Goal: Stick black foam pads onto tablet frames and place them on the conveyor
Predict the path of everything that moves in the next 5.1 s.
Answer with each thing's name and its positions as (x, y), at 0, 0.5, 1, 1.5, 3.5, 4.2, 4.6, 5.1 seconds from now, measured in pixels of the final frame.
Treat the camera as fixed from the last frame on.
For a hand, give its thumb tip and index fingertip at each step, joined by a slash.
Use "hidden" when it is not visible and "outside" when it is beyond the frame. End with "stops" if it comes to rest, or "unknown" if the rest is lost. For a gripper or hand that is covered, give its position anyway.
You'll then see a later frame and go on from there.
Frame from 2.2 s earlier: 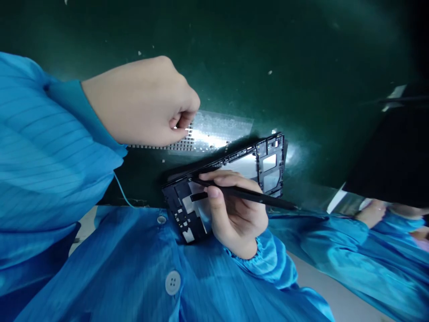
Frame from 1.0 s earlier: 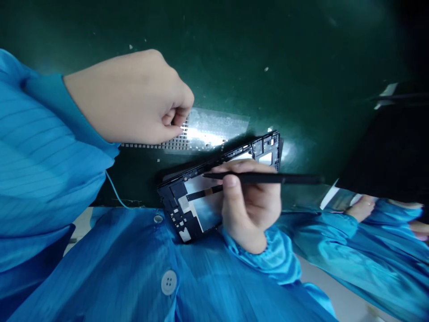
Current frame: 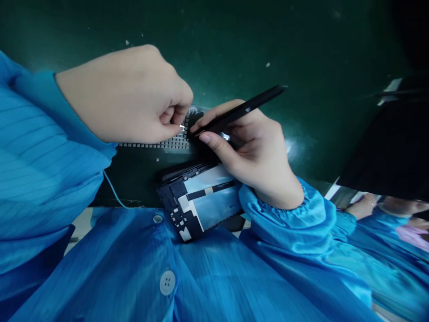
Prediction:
black tweezers: (237, 111) (317, 156) (346, 125) (236, 115) (342, 198) (323, 216) (345, 247) hidden
black tablet frame: (218, 188) (218, 188) (218, 188) (218, 188) (246, 184) (255, 186) (394, 226) hidden
left hand: (202, 117)/(165, 125) (188, 123)/(161, 121) (188, 122)/(162, 122) (190, 121)/(164, 124) (218, 187)/(182, 149) (210, 205)/(187, 159) (282, 184)/(263, 160) unknown
right hand: (196, 136)/(197, 128) (277, 151)/(282, 146) (245, 141)/(245, 131) (196, 139)/(195, 133) (304, 190)/(307, 189) (288, 204)/(294, 200) (294, 208)/(305, 192) unknown

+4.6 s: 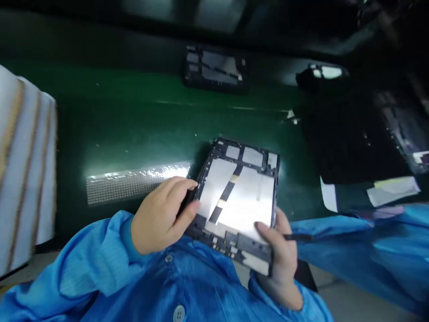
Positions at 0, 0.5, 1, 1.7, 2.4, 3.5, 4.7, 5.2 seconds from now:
black tweezers: (294, 237) hidden hidden (248, 178) (171, 154) (171, 155) (199, 199) (173, 157)
black tablet frame: (236, 202) (66, 55) (66, 55) (66, 55) hidden hidden hidden hidden
black tablet frame: (214, 68) (214, 68) (196, 70) (202, 207) stops
left hand: (193, 196)/(192, 188) (130, 152)/(140, 155) (184, 148)/(185, 150) (171, 182)/(173, 176) (154, 174)/(155, 177) (155, 175)/(155, 176) (159, 178)/(159, 176) (158, 173)/(158, 178)
right hand: (248, 215)/(254, 202) (147, 47)/(149, 60) (209, 66)/(215, 83) (214, 184)/(213, 175) (160, 167)/(163, 164) (159, 168)/(164, 164) (182, 197)/(177, 190) (160, 172)/(165, 168)

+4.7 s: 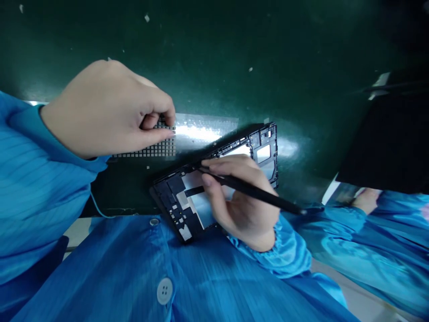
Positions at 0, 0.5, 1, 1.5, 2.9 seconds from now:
black tweezers: (251, 190) (218, 86) (343, 139) (325, 142) (317, 145)
left hand: (165, 129)/(162, 125) (169, 118)/(161, 128) (171, 120)/(160, 126) stops
right hand: (206, 173)/(209, 165) (180, 118)/(184, 111) (284, 131)/(288, 129) (263, 139)/(268, 130) (269, 141)/(274, 135)

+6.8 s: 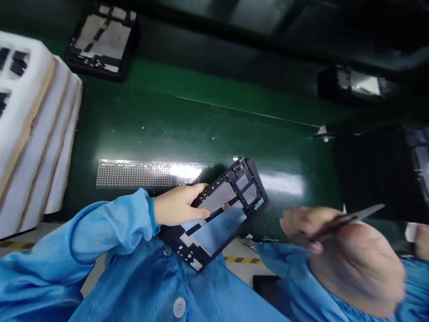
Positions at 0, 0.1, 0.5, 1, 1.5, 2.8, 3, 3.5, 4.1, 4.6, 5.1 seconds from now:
black tweezers: (343, 223) (287, 196) (188, 159) (187, 160) (194, 202) (200, 198) (201, 199) (187, 170) (220, 162) (223, 174) (187, 174)
black tablet frame: (216, 215) (212, 213) (195, 205) stops
right hand: (331, 218)/(300, 228) (256, 199)/(247, 197) (173, 172)/(171, 169) (173, 172)/(172, 169) (177, 211)/(172, 202) (184, 206)/(181, 197) (182, 207)/(178, 198) (174, 180)/(172, 177) (205, 167)/(203, 169) (205, 181)/(203, 175) (174, 184)/(171, 181)

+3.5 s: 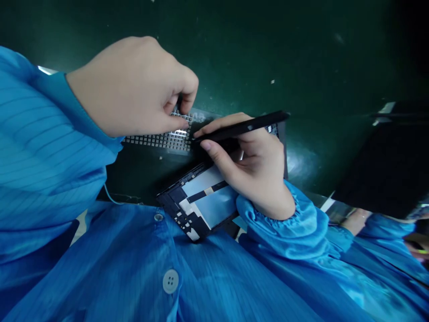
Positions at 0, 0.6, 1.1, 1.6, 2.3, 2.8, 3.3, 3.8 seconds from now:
black tweezers: (240, 128) (355, 122) (315, 147) (236, 135) (331, 139) (339, 134) (235, 138) (346, 196)
black tablet frame: (220, 183) (220, 183) (220, 183) (220, 183) (220, 183) (220, 183) (220, 183) (241, 182)
left hand: (180, 115)/(172, 112) (202, 110)/(172, 111) (196, 116)/(171, 104) (200, 112)/(171, 113) (205, 121)/(169, 97) (183, 77)/(161, 90) (211, 94)/(162, 99) (237, 201)/(191, 160)
right hand: (204, 142)/(200, 135) (290, 129)/(275, 130) (258, 151)/(262, 141) (201, 149)/(199, 143) (283, 137)/(285, 133) (250, 143)/(250, 135) (196, 148)/(193, 146) (315, 191)/(312, 186)

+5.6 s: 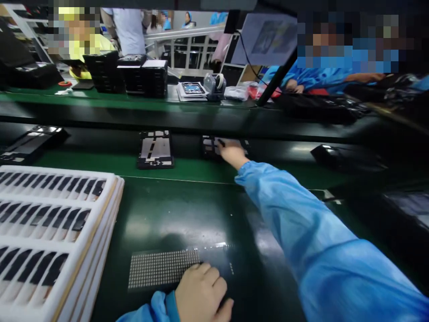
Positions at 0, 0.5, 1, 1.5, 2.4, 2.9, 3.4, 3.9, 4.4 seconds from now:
black tweezers: (222, 143) (272, 209) (347, 315) (218, 236) (249, 321) (217, 243) (234, 255) (254, 317) (219, 245)
black tablet frame: (224, 148) (241, 182) outside outside stops
left hand: (243, 310)/(229, 296) (247, 204)/(238, 199) (241, 319)/(234, 294) (192, 258)/(193, 262) (193, 256)/(192, 260) stops
right hand: (211, 147)/(215, 144) (247, 201)/(252, 212) outside/(313, 313) (206, 253)/(204, 245) (225, 318)/(223, 308) (203, 256)/(206, 251) (216, 268)/(218, 264) (230, 310)/(225, 299) (204, 258)/(207, 251)

